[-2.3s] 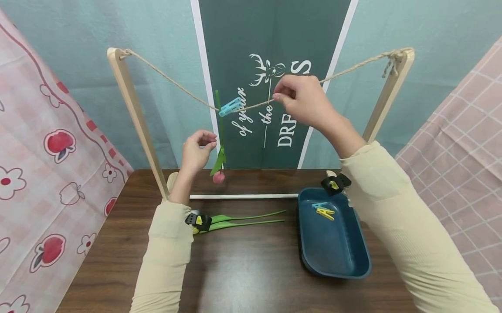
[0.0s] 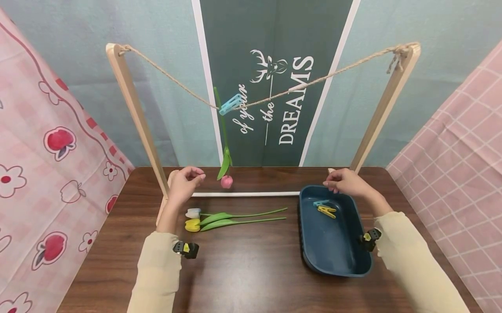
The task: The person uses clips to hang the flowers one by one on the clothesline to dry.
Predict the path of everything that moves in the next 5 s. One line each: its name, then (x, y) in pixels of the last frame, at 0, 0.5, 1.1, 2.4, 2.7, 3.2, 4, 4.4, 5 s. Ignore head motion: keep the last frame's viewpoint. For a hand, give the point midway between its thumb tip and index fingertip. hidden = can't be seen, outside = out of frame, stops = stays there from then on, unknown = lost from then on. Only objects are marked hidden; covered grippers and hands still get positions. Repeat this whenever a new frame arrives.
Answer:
left hand: (206, 176) (209, 189) (216, 196) (222, 201) (222, 202) (231, 205) (247, 215) (250, 217) (252, 222)
right hand: (332, 186) (335, 200) (336, 209) (337, 215) stops

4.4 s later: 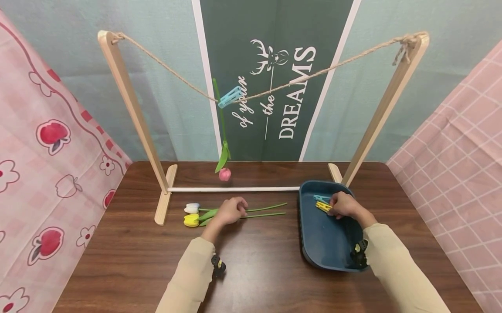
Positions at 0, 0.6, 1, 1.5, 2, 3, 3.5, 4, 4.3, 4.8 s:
yellow clothespin: (324, 207) (323, 208) (322, 208) (322, 207) (323, 206) (322, 197) (312, 194) (296, 193) (289, 195) (281, 196)
left hand: (249, 213) (252, 218) (252, 220) (251, 220) (252, 219) (254, 210) (263, 206) (270, 203) (277, 200) (279, 200)
right hand: (337, 214) (336, 214) (336, 214) (336, 214) (336, 212) (336, 200) (325, 196) (309, 196) (300, 197) (293, 199)

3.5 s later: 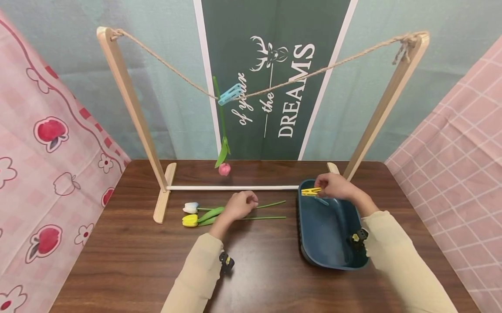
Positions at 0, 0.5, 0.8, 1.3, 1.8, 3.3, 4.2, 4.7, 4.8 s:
yellow clothespin: (311, 192) (296, 191) (288, 193) (281, 194) (280, 193) (277, 191) (278, 191) (280, 188) (281, 188)
left hand: (262, 205) (270, 201) (276, 198) (278, 198) (276, 196) (273, 196) (275, 195) (273, 194) (271, 194)
right hand: (324, 195) (308, 194) (300, 195) (292, 197) (291, 195) (291, 195) (293, 193) (296, 191) (297, 190)

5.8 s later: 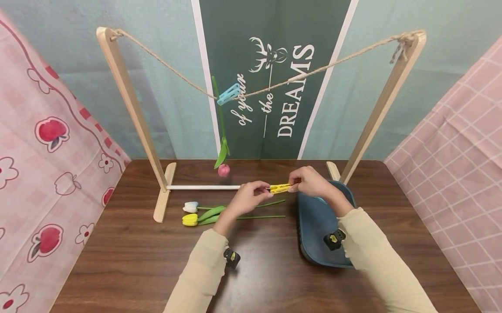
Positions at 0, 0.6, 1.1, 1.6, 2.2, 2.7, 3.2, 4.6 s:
left hand: (277, 193) (276, 194) (277, 193) (269, 189) (254, 192) (248, 203) (250, 214) (248, 219)
right hand: (296, 190) (293, 188) (292, 185) (295, 183) (299, 180) stops

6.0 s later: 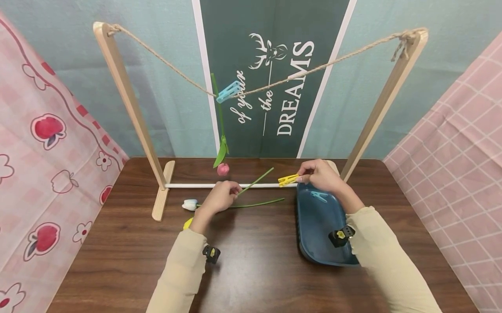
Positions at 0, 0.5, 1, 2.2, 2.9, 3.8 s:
yellow tulip: (230, 199) (231, 193) (232, 185) (237, 173) (243, 162) (247, 142)
left hand: (242, 195) (242, 188) (241, 180) (242, 171) (247, 158) (252, 138)

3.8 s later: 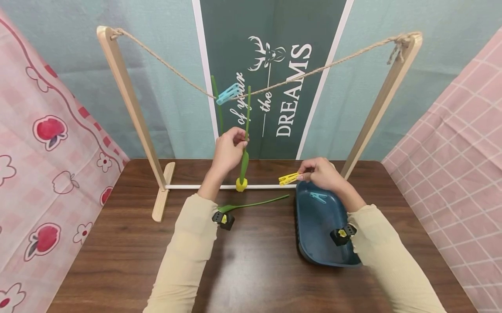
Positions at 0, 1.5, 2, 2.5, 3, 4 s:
yellow clothespin: (289, 178) (294, 160) (291, 141) (283, 121) (278, 106) (262, 85)
yellow tulip: (246, 143) (247, 134) stops
left hand: (251, 139) (252, 131) stops
right hand: (305, 178) (311, 159) (310, 138) (301, 118) (297, 102) (282, 78)

